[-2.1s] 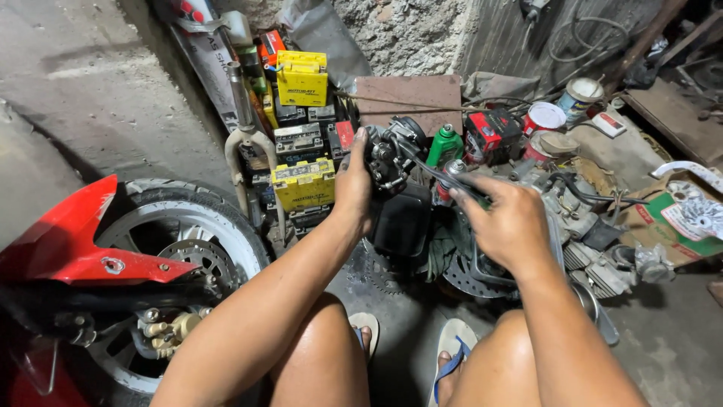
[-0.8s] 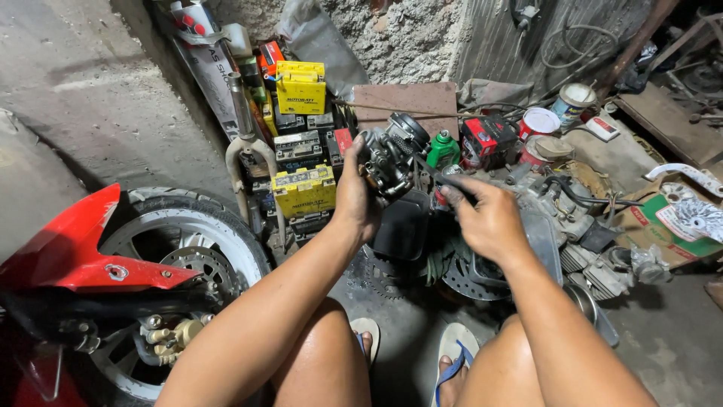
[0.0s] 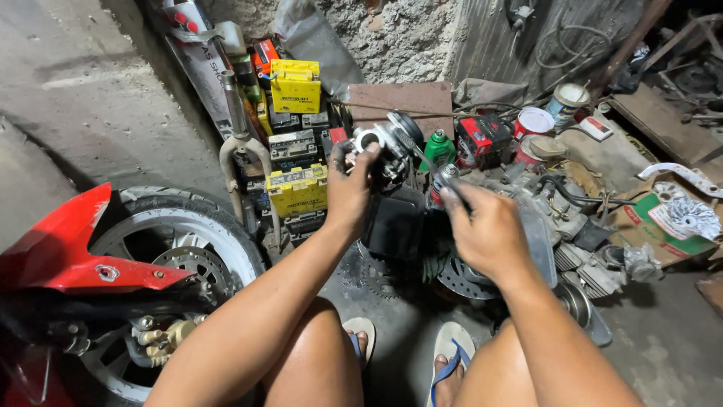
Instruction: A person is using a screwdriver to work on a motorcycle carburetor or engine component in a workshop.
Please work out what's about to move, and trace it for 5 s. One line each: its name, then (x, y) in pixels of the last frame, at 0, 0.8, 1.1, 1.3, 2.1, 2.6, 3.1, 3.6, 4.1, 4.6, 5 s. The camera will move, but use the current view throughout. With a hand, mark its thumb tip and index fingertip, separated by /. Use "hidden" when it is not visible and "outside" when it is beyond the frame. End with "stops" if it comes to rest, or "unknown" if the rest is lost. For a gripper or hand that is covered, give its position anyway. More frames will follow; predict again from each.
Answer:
metal carburetor: (382, 151) (384, 151) (387, 155) (382, 152) (380, 153) (387, 142) (411, 157) (385, 165) (375, 170) stops
small dark cleaning brush: (435, 170) (445, 166) (438, 171) (440, 170) (438, 165) (470, 164) (457, 172) (444, 190) (439, 185) (425, 189) (425, 190)
left hand: (373, 145)/(359, 146) (367, 145)/(355, 149) (382, 150)/(363, 146) (377, 146)/(358, 146) (376, 145)/(352, 148) (385, 142)/(360, 145) (417, 162)/(380, 153) (396, 187)/(368, 152) (386, 192)/(359, 155) stops
right hand: (449, 196)/(442, 192) (463, 205)/(455, 200) (451, 196)/(447, 185) (455, 197)/(452, 187) (460, 199)/(455, 194) (487, 195)/(479, 182) (476, 198)/(475, 187) (459, 211)/(469, 202) (465, 201)/(472, 222) (451, 204)/(461, 222) (453, 205)/(461, 219)

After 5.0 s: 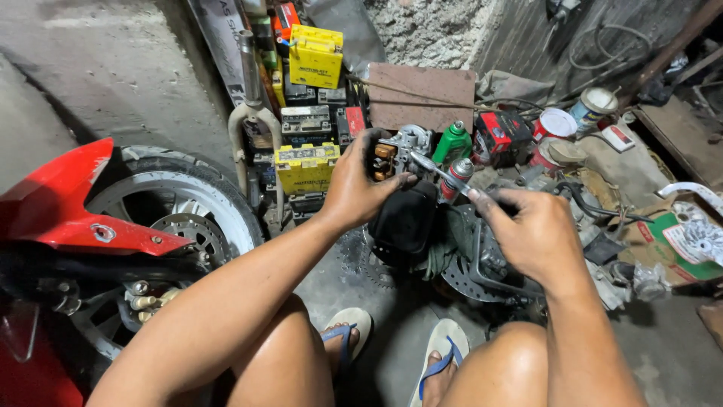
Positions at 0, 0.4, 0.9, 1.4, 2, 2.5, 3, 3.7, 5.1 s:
metal carburetor: (401, 154) (405, 155) (407, 163) (404, 160) (411, 167) (413, 167) (408, 168) (407, 165) (404, 158)
small dark cleaning brush: (454, 182) (460, 173) (463, 180) (476, 175) (488, 163) (493, 175) (467, 171) (475, 176) (466, 183)
right hand: (484, 202)/(488, 218) (484, 193)/(495, 224) (493, 195)/(496, 207) (498, 195)/(505, 215) (508, 178)/(508, 183) (496, 179)/(501, 180) (488, 183)/(499, 183) (500, 192)/(508, 190) (493, 196)/(503, 190)

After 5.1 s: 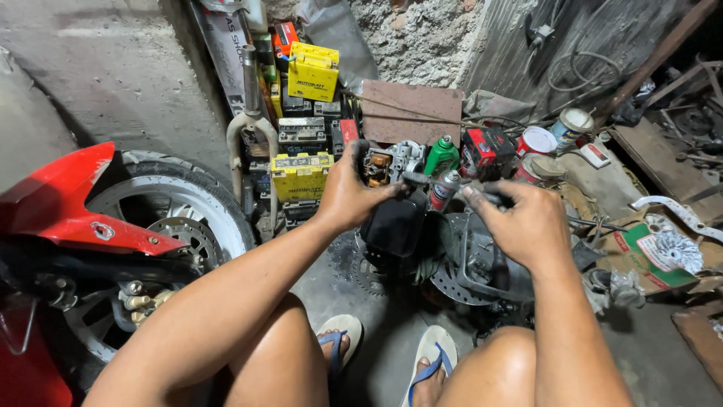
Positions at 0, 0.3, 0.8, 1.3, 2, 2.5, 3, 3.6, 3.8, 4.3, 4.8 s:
metal carburetor: (394, 165) (396, 161) (399, 152) (399, 153) (398, 143) (397, 148) (393, 148) stops
small dark cleaning brush: (452, 189) (455, 185) (467, 176) (466, 181) (453, 169) (466, 160) (468, 158) (451, 172) (441, 171) (451, 171) (456, 168)
left hand: (397, 185)/(372, 148) (403, 187)/(372, 147) (403, 182)/(374, 144) (403, 184)/(374, 147) (405, 161)/(365, 150) (402, 156)/(374, 151) (394, 154)/(366, 155) (392, 145)/(366, 156) (386, 151)/(370, 160) (396, 154)/(372, 155) (388, 144)/(367, 153)
right hand: (477, 200)/(486, 196) (479, 198)/(485, 196) (491, 193)/(496, 199) (487, 197)/(492, 205) (479, 199)/(471, 215) (485, 182)/(478, 190) (482, 187)/(480, 185) (465, 191)/(465, 188) (466, 194)/(465, 188) (472, 201)/(473, 194) (479, 199)/(482, 191)

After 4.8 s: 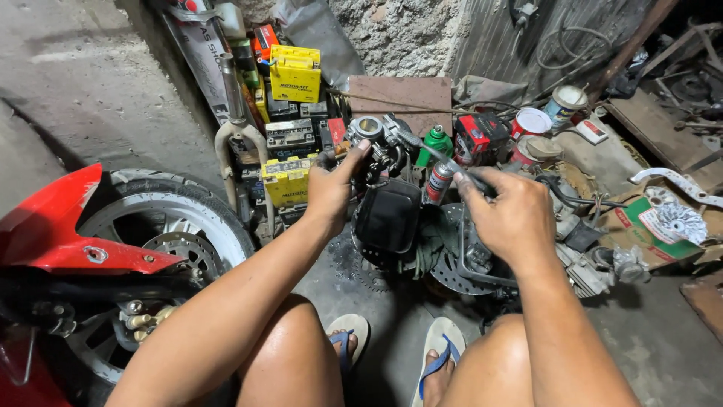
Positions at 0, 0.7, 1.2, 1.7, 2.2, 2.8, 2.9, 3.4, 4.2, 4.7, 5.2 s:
metal carburetor: (373, 146) (381, 148) (379, 154) (382, 157) (376, 156) (370, 159) (367, 158) (371, 157) (371, 152) (377, 156) (380, 156)
small dark cleaning brush: (441, 158) (428, 163) (428, 171) (417, 172) (417, 159) (420, 168) (419, 173) (408, 169) (414, 173) (412, 166) (425, 169)
left hand: (369, 140)/(351, 151) (385, 149)/(364, 150) (396, 165)/(352, 149) (397, 174)/(353, 154) (397, 172)/(353, 148) (390, 170)/(346, 150) (388, 164)/(344, 151) (388, 165)/(344, 154) (380, 157)/(342, 159) (377, 162)/(345, 164) (382, 163)/(351, 163)
right hand: (467, 189)/(470, 180) (455, 187)/(456, 178) (453, 193)/(455, 185) (438, 193)/(442, 186) (437, 184)/(442, 175) (440, 191)/(442, 186) (442, 201)/(449, 196) (430, 201)/(436, 198) (436, 203)/(436, 194) (430, 180)/(442, 174) (439, 183)/(451, 177)

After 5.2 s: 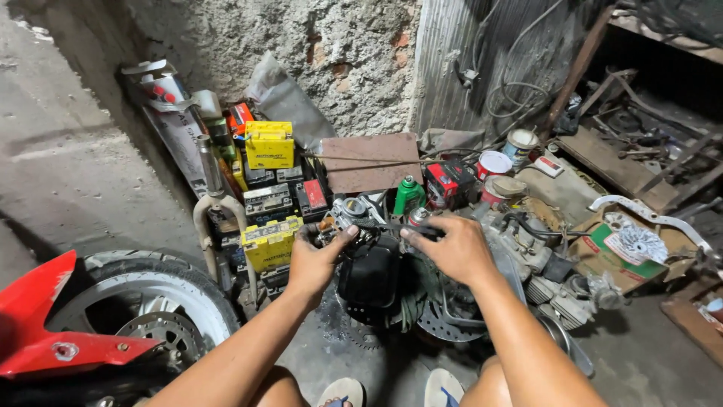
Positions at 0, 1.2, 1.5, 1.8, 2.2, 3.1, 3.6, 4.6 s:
small dark cleaning brush: (396, 227) (405, 212) (406, 217) (407, 218) (405, 217) (405, 223) (403, 215) (402, 224)
left hand: (355, 228)/(328, 229) (366, 231)/(335, 229) (367, 233)/(335, 229) (367, 235)/(332, 227) (366, 238)/(331, 228) (366, 237)/(333, 228) (368, 235)/(334, 227) (357, 228)/(327, 227)
right hand: (412, 239)/(422, 232) (420, 230)/(430, 229) (421, 231)/(433, 232) (423, 232)/(435, 234) (425, 231)/(437, 236) (417, 232)/(433, 237) (419, 227)/(430, 232) (425, 234)/(433, 238)

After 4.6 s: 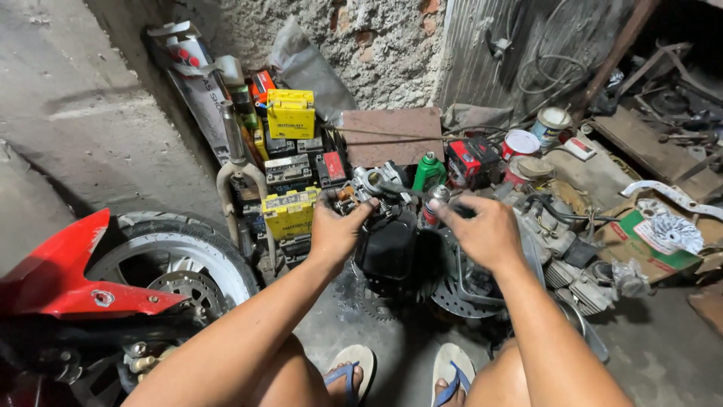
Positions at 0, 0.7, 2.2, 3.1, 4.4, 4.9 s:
small dark cleaning brush: (421, 197) (421, 194) (416, 256) (427, 268) (430, 259) (443, 227)
left hand: (375, 199)/(345, 197) (376, 203)/(345, 193) (342, 178)/(352, 170) (360, 186)/(362, 194) (347, 174)/(361, 185) (357, 169)/(375, 182)
right hand: (444, 208)/(452, 212) (437, 206)/(446, 208) (430, 269)/(432, 258) (446, 287)/(449, 274) (440, 272)/(449, 250) (445, 240)/(443, 249)

